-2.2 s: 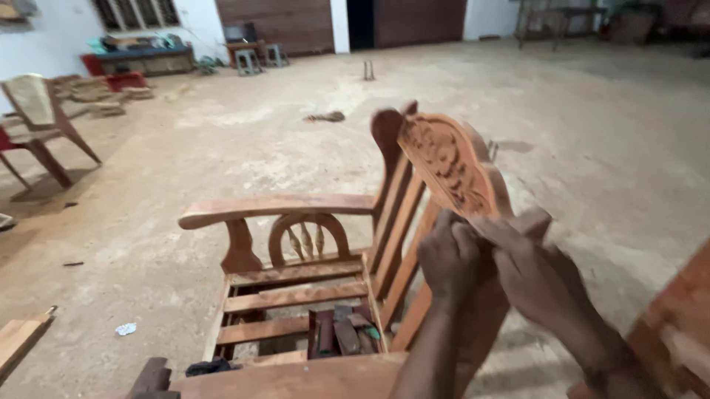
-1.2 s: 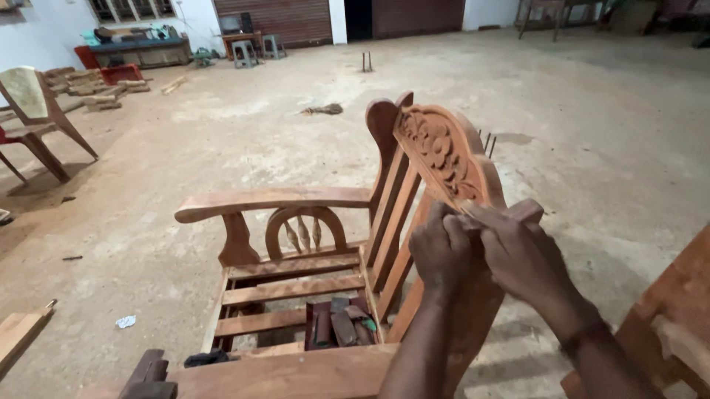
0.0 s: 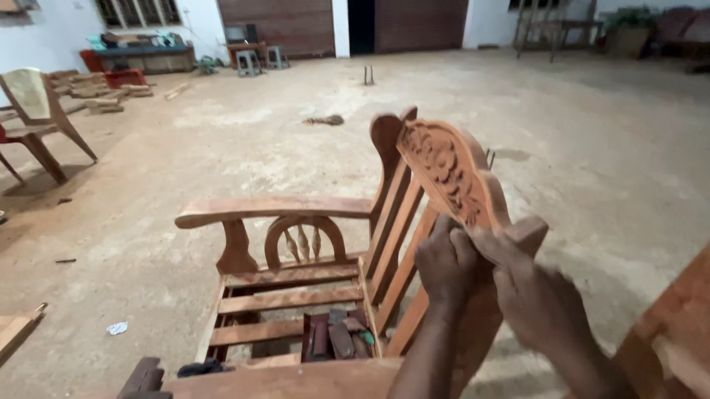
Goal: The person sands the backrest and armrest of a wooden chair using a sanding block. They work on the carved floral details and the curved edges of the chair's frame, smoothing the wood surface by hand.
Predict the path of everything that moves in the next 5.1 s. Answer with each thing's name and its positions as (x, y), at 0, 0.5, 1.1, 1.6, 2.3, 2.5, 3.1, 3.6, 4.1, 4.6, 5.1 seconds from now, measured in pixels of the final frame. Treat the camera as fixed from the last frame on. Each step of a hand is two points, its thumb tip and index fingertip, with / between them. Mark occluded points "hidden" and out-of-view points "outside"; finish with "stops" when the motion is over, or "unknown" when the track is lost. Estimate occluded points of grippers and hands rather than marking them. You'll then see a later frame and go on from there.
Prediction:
folded piece of brown sandpaper: (480, 237) (479, 235) (502, 223) (522, 230) (515, 227) (512, 221) (504, 212) (512, 222) (514, 220) (603, 220) (528, 229)
right hand: (494, 266)/(478, 230) (496, 259)/(480, 232) (513, 251)/(492, 224) (533, 255)/(510, 220) (537, 245)/(518, 215) (536, 248)/(515, 220) (524, 242)/(503, 213) (529, 235)/(514, 211) (534, 220)/(520, 208) (615, 237)/(586, 223) (555, 247)/(528, 215)

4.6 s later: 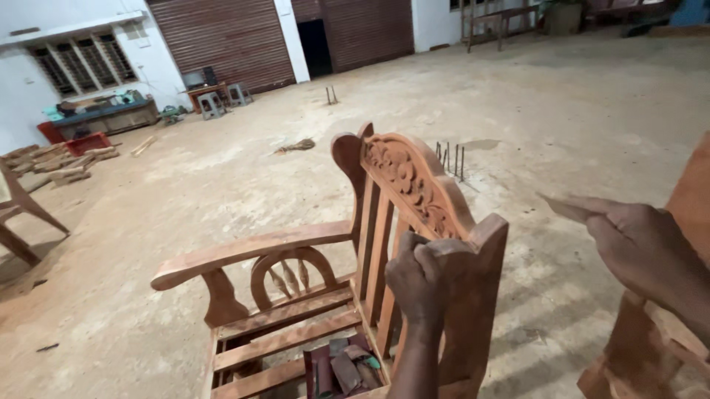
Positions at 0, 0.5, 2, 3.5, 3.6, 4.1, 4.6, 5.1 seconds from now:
folded piece of brown sandpaper: (570, 208) (499, 230) (487, 229) (550, 242) (526, 242) (507, 216) (512, 230) (507, 233)
right hand: (584, 224)/(555, 213) (528, 244)/(496, 216) (513, 235)/(499, 220) (548, 244)/(542, 228) (522, 249)/(531, 221) (481, 259)/(499, 225) (489, 262)/(504, 228) (487, 266)/(500, 229)

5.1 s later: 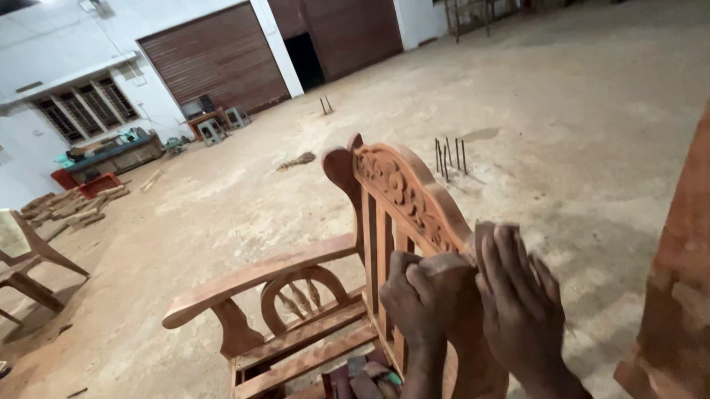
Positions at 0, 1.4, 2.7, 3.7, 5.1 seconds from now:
folded piece of brown sandpaper: (498, 234) (529, 270) (509, 330) (512, 318) (520, 292)
right hand: (482, 271)/(490, 230) (535, 282)/(525, 260) (511, 317)/(500, 317) (515, 300)/(504, 302) (520, 281)/(519, 295)

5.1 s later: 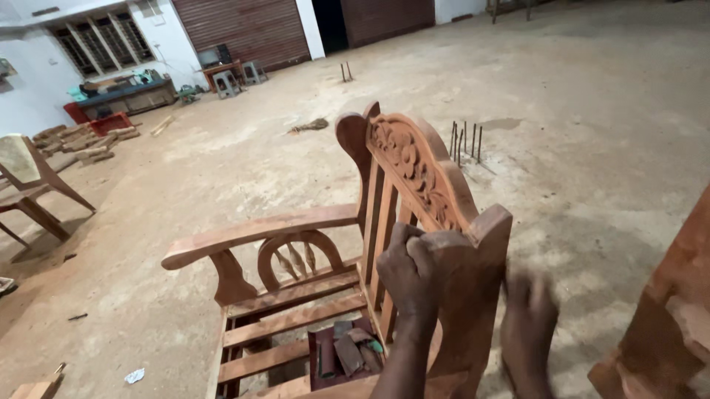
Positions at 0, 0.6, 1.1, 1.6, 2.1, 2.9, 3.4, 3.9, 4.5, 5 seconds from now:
folded piece of brown sandpaper: (513, 284) (499, 325) (498, 318) (495, 314) (495, 311) (503, 214) (484, 229) (446, 225) (436, 225) (439, 245)
right hand: (515, 272)/(511, 286) (499, 303)/(499, 317) (490, 309)/(493, 309) (495, 308)/(493, 315) (496, 294)/(494, 305) (514, 235)/(507, 249) (504, 250)/(513, 243) (465, 258)/(444, 218) (461, 254)/(440, 225) (466, 265)/(437, 234)

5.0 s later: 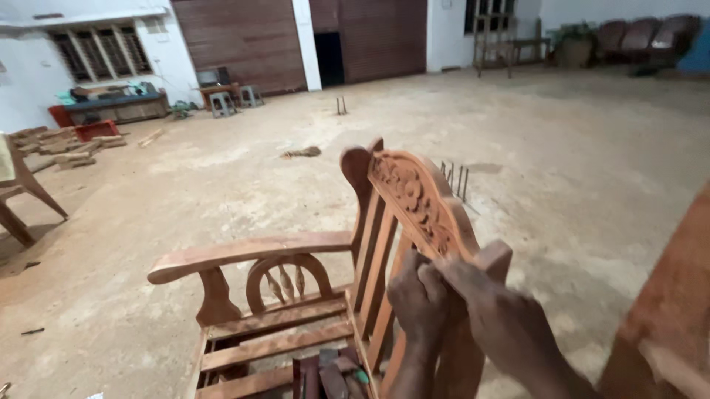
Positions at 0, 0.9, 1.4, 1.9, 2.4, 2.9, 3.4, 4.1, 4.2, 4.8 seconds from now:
folded piece of brown sandpaper: (446, 267) (445, 267) (443, 263) (441, 255) (449, 271) (426, 255) (427, 255) (429, 249) (427, 260) (398, 293)
left hand: (420, 260)/(426, 263) (418, 258)/(425, 261) (421, 263)/(427, 264) (423, 262)/(429, 264) (422, 260)/(427, 263) (443, 294)/(424, 276) (441, 291)/(421, 281) (446, 295)/(422, 290) (429, 295)/(400, 278) (401, 299)/(395, 278)
right hand: (471, 287)/(444, 257) (472, 298)/(453, 262) (465, 284)/(446, 249) (463, 283)/(445, 251) (469, 291)/(445, 255) (446, 275)/(427, 249) (455, 279)/(429, 254) (439, 270)/(436, 258) (452, 285)/(434, 253) (461, 220)/(453, 212)

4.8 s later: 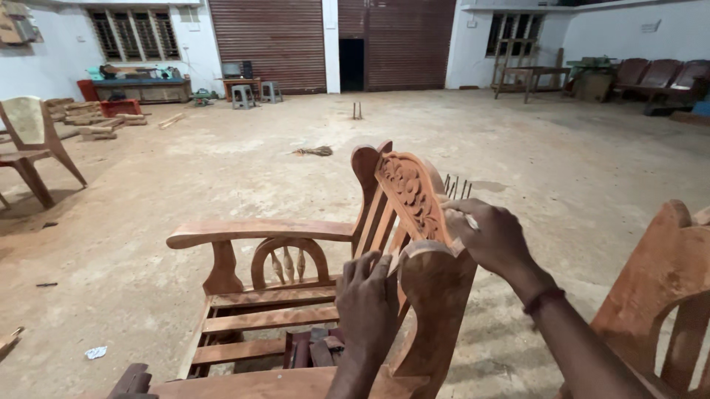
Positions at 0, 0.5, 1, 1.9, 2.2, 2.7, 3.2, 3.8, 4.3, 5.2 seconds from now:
folded piece of brown sandpaper: (390, 266) (399, 273) (422, 244) (418, 255) (420, 257) (427, 242) (429, 247) (424, 259) (429, 241) (431, 243)
left hand: (392, 270)/(390, 253) (413, 289)/(394, 263) (418, 270)/(418, 239) (418, 285)/(422, 251) (419, 280)/(423, 249) (426, 278)/(426, 247) (427, 271)/(429, 244) (429, 289)/(426, 256) (430, 277)/(431, 246) (434, 267)/(431, 237)
right hand: (451, 214)/(446, 207) (428, 224)/(443, 195) (429, 220)/(440, 201) (431, 211)/(445, 200) (434, 204)/(444, 200) (441, 213)/(446, 204) (431, 222)/(447, 202) (434, 227)/(444, 206) (426, 227)/(438, 202) (434, 213)/(445, 199)

